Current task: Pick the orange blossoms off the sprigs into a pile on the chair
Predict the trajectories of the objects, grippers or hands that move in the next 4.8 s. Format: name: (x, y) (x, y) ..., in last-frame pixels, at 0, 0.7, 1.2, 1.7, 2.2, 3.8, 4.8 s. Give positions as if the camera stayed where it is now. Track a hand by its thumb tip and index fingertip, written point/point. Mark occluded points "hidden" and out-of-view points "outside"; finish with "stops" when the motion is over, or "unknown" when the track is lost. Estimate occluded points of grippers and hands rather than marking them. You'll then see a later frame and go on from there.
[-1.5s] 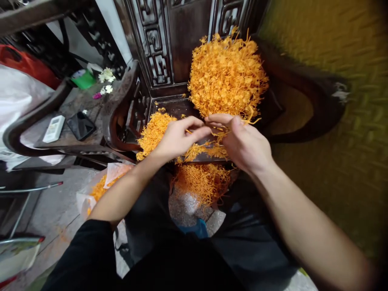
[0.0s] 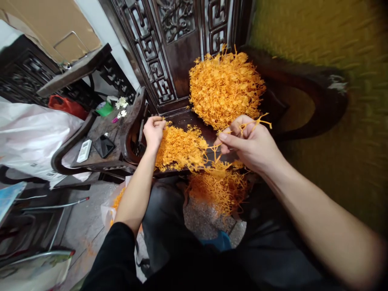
orange blossom sprig: (219, 155) (209, 146) (210, 156) (221, 141) (217, 144) (232, 146) (238, 129)
left hand: (162, 119)/(162, 118) (211, 142)/(206, 139) (221, 136)/(209, 139) (172, 124)/(172, 124) (221, 140)/(216, 136) (196, 119)/(196, 111) (205, 103)/(199, 121)
right hand: (217, 136)/(239, 137) (208, 146)/(212, 149) (207, 149)/(210, 155) (227, 130)/(229, 137) (216, 131)/(223, 142) (233, 138)/(238, 135) (251, 114)/(272, 100)

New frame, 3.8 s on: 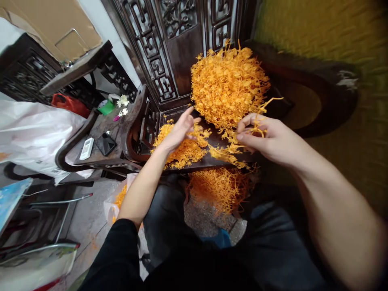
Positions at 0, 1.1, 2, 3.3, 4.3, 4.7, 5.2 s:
orange blossom sprig: (233, 145) (240, 129) (208, 141) (246, 176) (231, 172) (222, 158) (219, 153)
left hand: (197, 118)/(197, 110) (205, 102)/(200, 120) (217, 122)/(218, 123) (192, 129)/(188, 128) (177, 129)/(178, 130) (190, 125)/(191, 118) (209, 138)/(206, 145)
right hand: (234, 138)/(239, 135) (254, 113)/(276, 99) (211, 137)/(210, 145) (212, 142)/(214, 136) (204, 135)/(208, 144) (208, 127)/(218, 137) (226, 121)/(228, 124)

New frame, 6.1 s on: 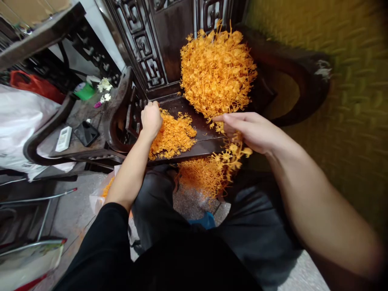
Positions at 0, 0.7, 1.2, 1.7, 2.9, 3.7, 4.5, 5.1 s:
orange blossom sprig: (234, 150) (210, 136) (215, 133) (214, 128) (235, 125) (220, 135) (219, 135) (218, 145)
left hand: (160, 111)/(161, 106) (210, 126)/(209, 121) (212, 124)/(211, 130) (214, 111)/(211, 101) (166, 107)/(164, 105) (218, 127)/(212, 126) (176, 108)/(170, 103) (218, 116)/(207, 125)
right hand: (219, 122)/(214, 128) (208, 115)/(209, 113) (213, 106)/(217, 107) (217, 99)/(218, 100) (242, 90)/(245, 92) (216, 116)/(216, 120) (213, 121)/(214, 130) (197, 132)/(209, 140)

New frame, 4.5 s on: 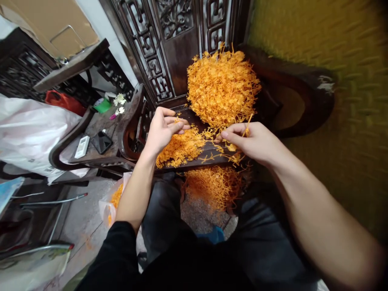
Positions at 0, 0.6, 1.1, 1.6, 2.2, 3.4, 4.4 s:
orange blossom sprig: (223, 147) (222, 157) (232, 151) (249, 141) (224, 150) (214, 135) (213, 140)
left hand: (182, 122)/(177, 118) (221, 131)/(211, 138) (197, 122)/(196, 125) (213, 143)/(196, 158) (167, 130)/(166, 126) (215, 141)/(210, 132) (212, 139)/(213, 135)
right hand: (217, 134)/(219, 143) (202, 145)/(214, 152) (217, 139)/(226, 146) (233, 122)/(241, 131) (209, 138)/(219, 146) (216, 124)/(220, 127) (210, 129)/(214, 127)

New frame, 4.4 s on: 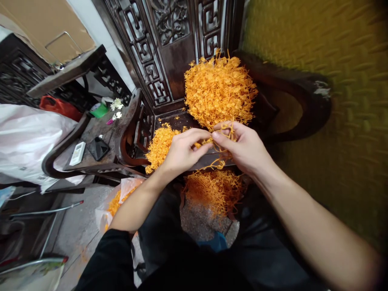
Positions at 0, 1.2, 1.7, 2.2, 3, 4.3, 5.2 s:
orange blossom sprig: (215, 145) (215, 144) (231, 132) (228, 140) (223, 153) (215, 166) hidden
left hand: (213, 144)/(214, 140) (204, 143)/(201, 139) (187, 126)/(185, 129) (165, 122)/(163, 122) (218, 134)/(215, 146) (157, 126)/(158, 126) (172, 130)/(171, 122)
right hand: (212, 134)/(215, 131) (220, 123)/(225, 125) (247, 123)/(258, 114) unknown

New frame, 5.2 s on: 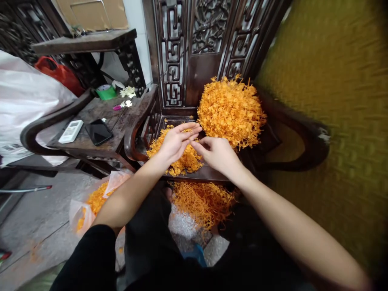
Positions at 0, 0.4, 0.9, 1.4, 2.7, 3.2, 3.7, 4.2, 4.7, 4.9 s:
orange blossom sprig: hidden hidden hidden hidden hidden hidden (235, 155) (219, 160) (219, 165) (224, 165)
left hand: (193, 133)/(195, 126) (195, 133)/(202, 124) (174, 130)/(180, 126) (175, 131)/(179, 132) (249, 112)/(232, 96) (256, 116)/(233, 98) (243, 136)/(229, 121) (222, 159)/(219, 157) (221, 153)/(211, 156) (227, 149)/(209, 157)
right hand: (192, 145)/(198, 155) (189, 142)/(196, 155) (217, 206)/(215, 208) (247, 123)/(250, 117) unknown

